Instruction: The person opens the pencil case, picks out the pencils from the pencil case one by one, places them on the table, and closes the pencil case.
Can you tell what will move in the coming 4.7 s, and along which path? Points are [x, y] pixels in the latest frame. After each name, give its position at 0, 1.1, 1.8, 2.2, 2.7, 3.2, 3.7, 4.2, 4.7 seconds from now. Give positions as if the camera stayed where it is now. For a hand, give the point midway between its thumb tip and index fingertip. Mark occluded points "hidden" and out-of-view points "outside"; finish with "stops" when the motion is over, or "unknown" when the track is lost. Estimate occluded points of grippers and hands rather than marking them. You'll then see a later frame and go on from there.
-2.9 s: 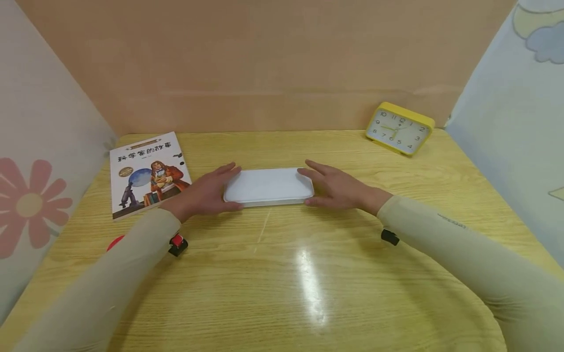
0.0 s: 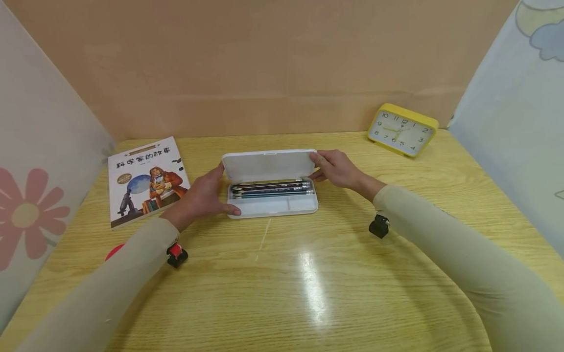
dark navy pencil: hidden hidden hidden hidden [271, 188] [271, 188] [272, 187] [286, 189] [316, 190]
right hand: [312, 160] [311, 167] [320, 189] [313, 196] [310, 195] [310, 195] [310, 195] [324, 192] [354, 192]

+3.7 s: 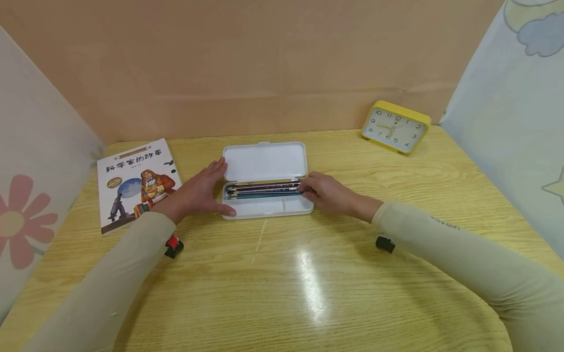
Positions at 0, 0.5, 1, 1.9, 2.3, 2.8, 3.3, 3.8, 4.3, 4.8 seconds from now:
dark navy pencil: [267, 188] [282, 189] [312, 189] [353, 183] stops
right hand: [306, 194] [320, 191] [349, 190] [388, 183] [388, 182] [387, 182] [388, 180] [361, 179] [317, 189] [307, 195]

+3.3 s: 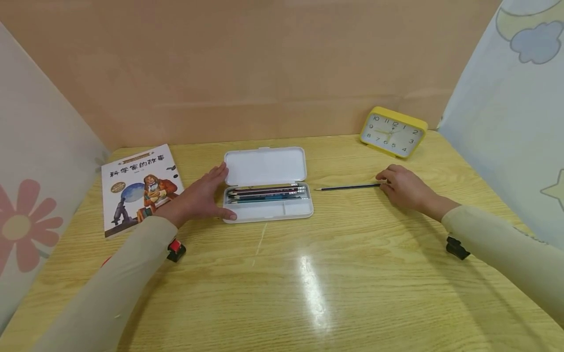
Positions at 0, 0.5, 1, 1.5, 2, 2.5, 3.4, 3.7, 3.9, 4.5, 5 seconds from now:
teal striped pencil: hidden hidden hidden [267, 197] [267, 198] [267, 199] [275, 201] [296, 204] [312, 201] [347, 192] [352, 192]
right hand: [386, 184] [360, 183] [316, 192] [306, 199] [305, 201] [304, 200] [313, 201] [335, 204] [352, 203] [385, 195] [391, 193]

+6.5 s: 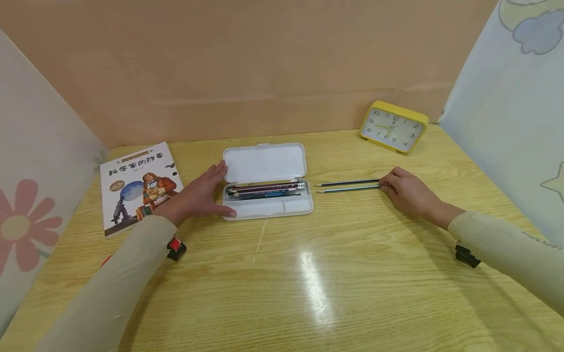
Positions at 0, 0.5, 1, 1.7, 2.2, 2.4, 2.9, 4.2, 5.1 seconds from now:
dark pencil with white lettering: hidden hidden hidden hidden hidden hidden hidden [269, 192] [293, 203]
right hand: [389, 187] [384, 190] [340, 196] [303, 195] [299, 190] [299, 190] [298, 192] [301, 192] [330, 201]

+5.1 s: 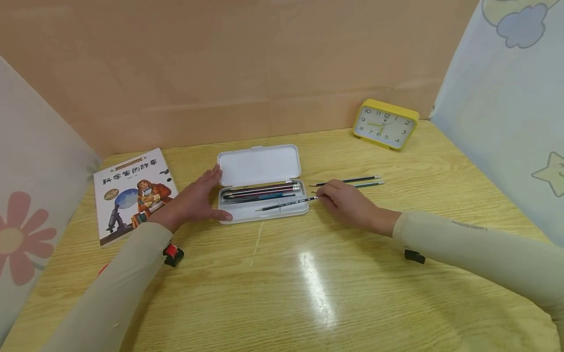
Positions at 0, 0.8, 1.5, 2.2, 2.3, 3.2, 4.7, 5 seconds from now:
dark pencil with white lettering: [288, 203] [323, 204] [346, 193] [348, 195] [348, 195] [348, 195] hidden hidden
right hand: [325, 199] [359, 202] [380, 194] [378, 193] [378, 193] [377, 192] [299, 190] [298, 189]

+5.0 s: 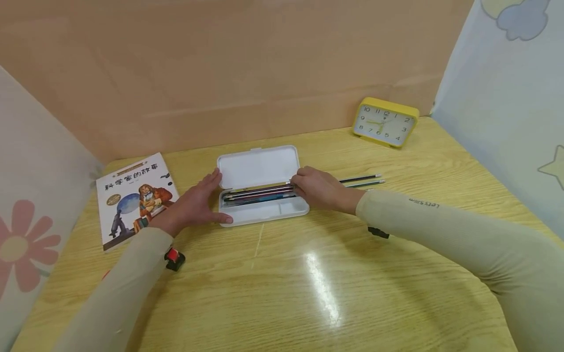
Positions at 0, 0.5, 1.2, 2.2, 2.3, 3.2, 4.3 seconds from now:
black striped pencil: [264, 192] [264, 190] [264, 191] [287, 199] [294, 201] [337, 205] [352, 200]
right hand: [298, 190] [297, 189] [298, 188] [325, 199] [331, 201] [377, 205] [392, 197]

